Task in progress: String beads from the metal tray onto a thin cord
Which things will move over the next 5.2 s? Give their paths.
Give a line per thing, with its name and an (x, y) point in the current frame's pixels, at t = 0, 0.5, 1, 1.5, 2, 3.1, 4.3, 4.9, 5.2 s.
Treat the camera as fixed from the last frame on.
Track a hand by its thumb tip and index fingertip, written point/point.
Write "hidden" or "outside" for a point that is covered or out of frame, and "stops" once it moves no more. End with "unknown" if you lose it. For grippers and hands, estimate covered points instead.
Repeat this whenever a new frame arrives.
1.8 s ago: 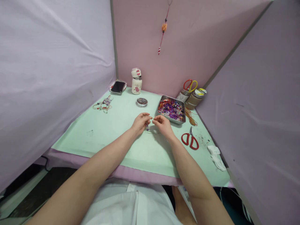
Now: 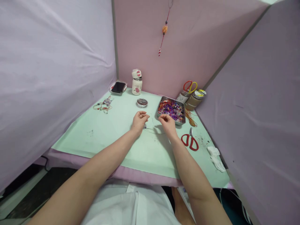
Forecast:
left hand: (150, 116)/(146, 113) (151, 117)/(148, 114) (152, 118)/(150, 113) (153, 120)/(155, 117) (156, 121)/(157, 119) (157, 122)/(154, 120) (156, 122)/(155, 121) (156, 121)/(153, 120) (156, 121)/(153, 117)
right hand: (158, 118)/(159, 118) (156, 117)/(157, 119) (154, 121)/(155, 124) (156, 119)/(156, 121) (156, 119)/(157, 118) (160, 118)/(158, 118) (156, 117)/(157, 122) stops

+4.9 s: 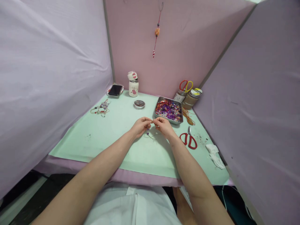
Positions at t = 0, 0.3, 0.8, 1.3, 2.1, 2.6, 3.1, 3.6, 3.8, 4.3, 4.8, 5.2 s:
left hand: (153, 122)/(151, 121) (153, 122)/(150, 118) (150, 127)/(148, 118) (150, 127)/(149, 117) (149, 127)/(150, 117) (148, 128)/(151, 118) (150, 126)/(150, 119) (151, 123)/(149, 119) (150, 122)/(147, 119) (152, 120)/(149, 116) (151, 119)/(148, 115) (150, 118)/(147, 116)
right hand: (153, 120)/(155, 123) (153, 120)/(155, 123) (150, 123)/(149, 121) (150, 123)/(150, 125) (149, 124)/(151, 126) (150, 127)/(154, 131) (153, 124)/(152, 125) (155, 120)/(154, 120) (157, 121)/(154, 120) (153, 125)/(152, 126) (151, 126)/(150, 128) (150, 128)/(149, 129)

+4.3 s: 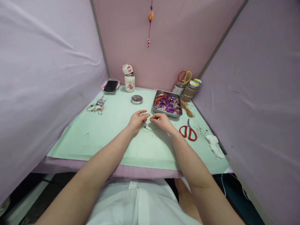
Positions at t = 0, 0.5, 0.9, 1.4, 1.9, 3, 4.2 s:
right hand: (151, 120)/(151, 121) (150, 121)/(149, 123) (148, 123)/(148, 124) (152, 114)/(153, 116) (152, 114)/(153, 116) (152, 113)/(153, 115) (151, 118)/(146, 116)

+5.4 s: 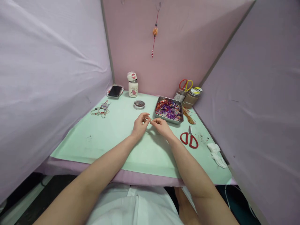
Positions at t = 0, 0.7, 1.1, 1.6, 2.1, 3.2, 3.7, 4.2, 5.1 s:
thin beaded cord: (148, 127) (150, 125) (151, 126) (151, 128) (149, 134) (148, 132) (148, 132) stops
left hand: (150, 120)/(149, 115) (151, 121)/(153, 120) (153, 122)/(154, 120) (155, 124)/(152, 121) (156, 130)/(156, 128) (154, 122)/(150, 119) (154, 124)/(150, 120) (151, 127)/(150, 120) (150, 124)/(148, 117)

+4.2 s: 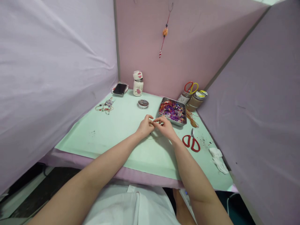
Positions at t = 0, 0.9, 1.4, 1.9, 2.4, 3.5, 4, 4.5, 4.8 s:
left hand: (154, 127)/(153, 119) (153, 124)/(152, 116) (153, 124)/(151, 117) (155, 123)/(154, 117) (154, 120)/(154, 117) (153, 117)/(149, 115) (154, 118)/(149, 115) (157, 121)/(153, 118) (156, 120)/(153, 117)
right hand: (154, 123)/(154, 122) (154, 124)/(156, 124) (157, 122)/(158, 121) (157, 121)/(157, 118) (159, 121)/(157, 120) (154, 124)/(154, 126) (156, 120)/(155, 122) stops

